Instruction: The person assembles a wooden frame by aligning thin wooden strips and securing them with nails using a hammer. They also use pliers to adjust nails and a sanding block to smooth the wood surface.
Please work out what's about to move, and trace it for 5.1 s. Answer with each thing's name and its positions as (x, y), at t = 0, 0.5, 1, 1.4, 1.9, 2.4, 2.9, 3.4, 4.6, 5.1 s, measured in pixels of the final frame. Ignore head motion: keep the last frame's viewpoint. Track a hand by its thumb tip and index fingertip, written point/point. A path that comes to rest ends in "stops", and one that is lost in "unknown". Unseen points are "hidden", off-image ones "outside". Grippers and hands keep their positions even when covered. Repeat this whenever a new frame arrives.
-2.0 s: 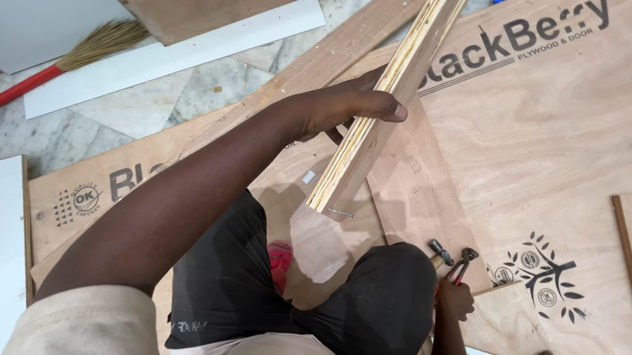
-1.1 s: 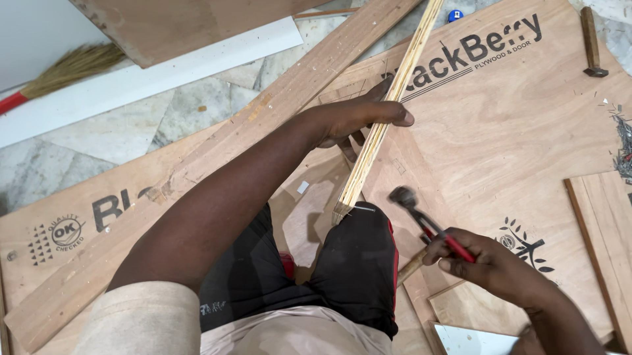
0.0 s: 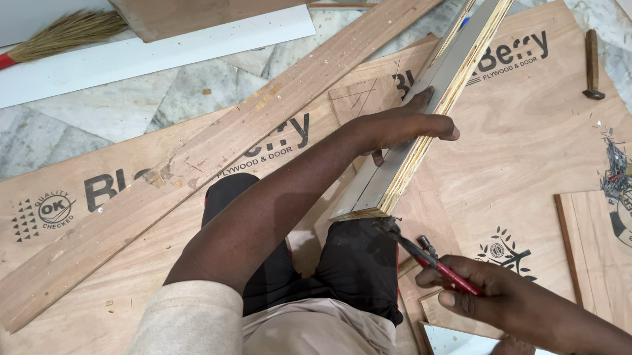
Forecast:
L-shaped plywood panel: (430, 108) (430, 112) (431, 117) (418, 117) (413, 103) (405, 100) (401, 103) (406, 107) (413, 109) (399, 111)
red-handled pincers: (427, 254) (426, 244) (415, 243) (401, 228) (420, 220) (414, 210) (415, 228) (405, 245) (428, 238) (433, 233)
left hand: (452, 137)/(423, 91) (454, 137)/(421, 93) (450, 143)/(422, 95) (433, 133)/(416, 108) (424, 135)/(410, 87) (422, 125)/(411, 74) (418, 129)/(408, 72) (420, 133)/(411, 74) (440, 138)/(430, 79) (444, 125)/(436, 64)
right hand: (443, 291)/(435, 283) (422, 270)/(444, 274) (409, 267)/(422, 254) (402, 254)/(418, 243) (415, 246)/(448, 248) (424, 232)/(465, 238) (414, 252)/(433, 258) (395, 273)/(408, 259) (423, 262)/(448, 261) (435, 259)/(477, 274)

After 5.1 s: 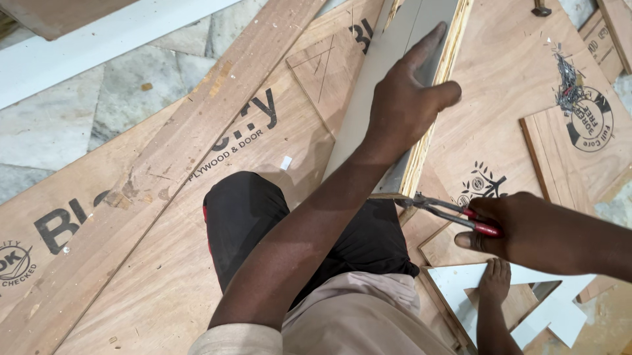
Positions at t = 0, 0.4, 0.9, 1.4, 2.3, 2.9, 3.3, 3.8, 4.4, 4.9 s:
L-shaped plywood panel: (400, 84) (400, 83) (403, 81) (415, 82) (420, 91) (423, 93) (413, 84) (408, 90) (402, 122) (407, 141)
red-handled pincers: (449, 211) (464, 204) (457, 231) (463, 213) (431, 229) (436, 234) (453, 232) (499, 222) (422, 245) (410, 321)
left hand: (457, 96)/(438, 23) (457, 97)/(439, 29) (461, 100)/(447, 24) (446, 102)/(439, 30) (443, 112)/(440, 43) (458, 120)/(457, 49) (458, 122)/(462, 59) (482, 141)/(497, 86) (415, 129)/(438, 80) (409, 135)/(430, 102)
right hand: (458, 239)/(501, 245) (477, 228)/(514, 226) (476, 268)/(470, 242) (473, 253)/(457, 239) (439, 264)/(417, 236) (439, 252)/(440, 255) (453, 258)/(488, 266) (525, 249)/(542, 218) (418, 269)/(425, 271) (397, 334)/(399, 343)

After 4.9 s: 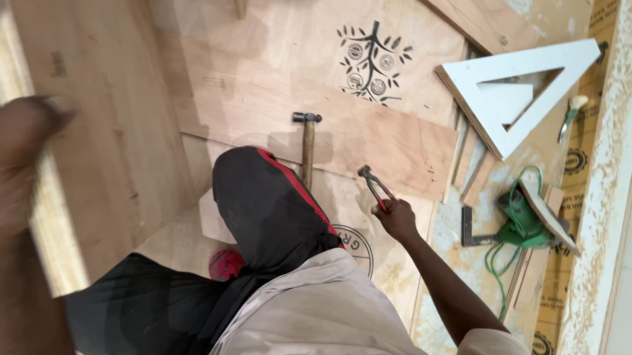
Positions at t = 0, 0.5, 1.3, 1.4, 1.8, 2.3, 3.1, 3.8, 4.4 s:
L-shaped plywood panel: (99, 128) (111, 112) outside outside outside outside outside (2, 24) outside
red-handled pincers: (377, 188) (385, 229) hidden hidden hidden hidden hidden hidden hidden
wooden-handled ball-peen hammer: (308, 150) (308, 150) (314, 132) (315, 141) (314, 130) (277, 107) stops
left hand: (93, 116)/(39, 39) (121, 121)/(58, 38) outside outside outside outside outside outside (80, 133)/(76, 136)
right hand: (372, 209)/(380, 212) (375, 238)/(385, 241) (324, 155)/(334, 148) (328, 161)/(334, 160) (320, 167)/(328, 162) (301, 143)/(310, 136) (133, 69)/(149, 71) (137, 72)/(148, 75) (276, 86)/(292, 88)

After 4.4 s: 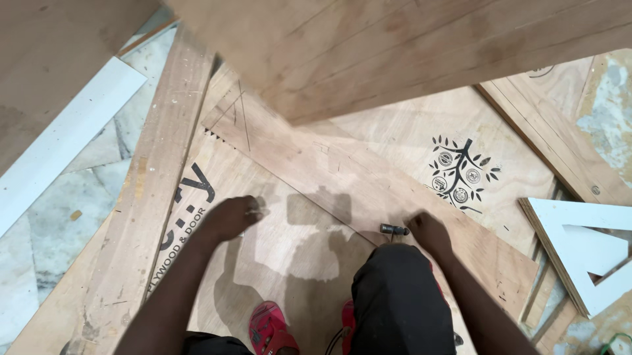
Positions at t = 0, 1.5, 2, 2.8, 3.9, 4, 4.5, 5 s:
L-shaped plywood panel: (395, 49) (487, 116) (454, 105) (456, 116) (455, 102) (454, 102) (441, 105) (430, 151)
left hand: (263, 215)/(254, 214) (425, 214)/(422, 215) (444, 167)/(446, 177) (429, 151)/(430, 152) (444, 138)/(439, 129) (445, 140)/(440, 135) (428, 159)/(424, 155) (426, 162)/(420, 158)
right hand: (405, 220)/(415, 224) outside (616, 279)/(610, 268) (595, 279)/(592, 275) (553, 283)/(550, 278) (541, 283)/(535, 278) (511, 284)/(508, 274) (525, 288)/(520, 281)

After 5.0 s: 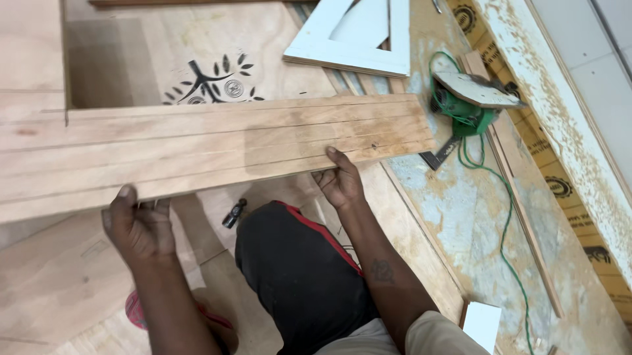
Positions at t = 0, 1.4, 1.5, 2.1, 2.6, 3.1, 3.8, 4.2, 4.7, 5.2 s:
L-shaped plywood panel: (148, 148) (82, 91) (83, 89) (87, 91) (127, 121) (137, 132) (241, 131) (314, 109) (175, 123) (116, 127)
wooden-handled ball-peen hammer: (238, 214) (238, 214) (238, 214) (238, 214) (238, 214) (238, 214) (358, 225) stops
left hand: (130, 192)/(125, 193) (142, 138)/(150, 126) (143, 138)/(151, 127) (147, 140)/(156, 124) (199, 144)/(202, 140) (192, 153)/(193, 145) (168, 153)/(174, 140) (235, 160)/(239, 151) (130, 149)/(142, 139) (229, 239)/(225, 212)
right hand: (331, 149)/(327, 144) (286, 136)/(279, 125) (286, 137)/(278, 123) (281, 133)/(275, 120) (241, 134)/(234, 135) (289, 237)/(286, 230) (349, 255)/(356, 250) (353, 282)/(355, 285) (349, 203)/(334, 193) (283, 158)/(271, 144)

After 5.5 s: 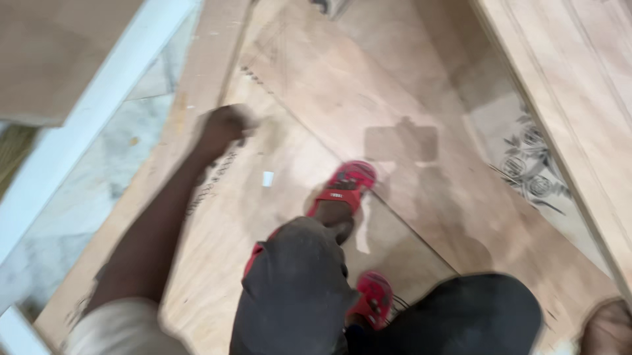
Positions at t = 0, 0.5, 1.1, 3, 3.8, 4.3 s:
L-shaped plywood panel: (573, 99) (565, 95) (525, 110) hidden (541, 68) (543, 87)
left hand: (248, 127)/(248, 126) (379, 97)/(379, 86) outside unknown
right hand: (627, 325)/(629, 303) outside (550, 293)/(532, 278) (573, 259)/(564, 256) outside outside

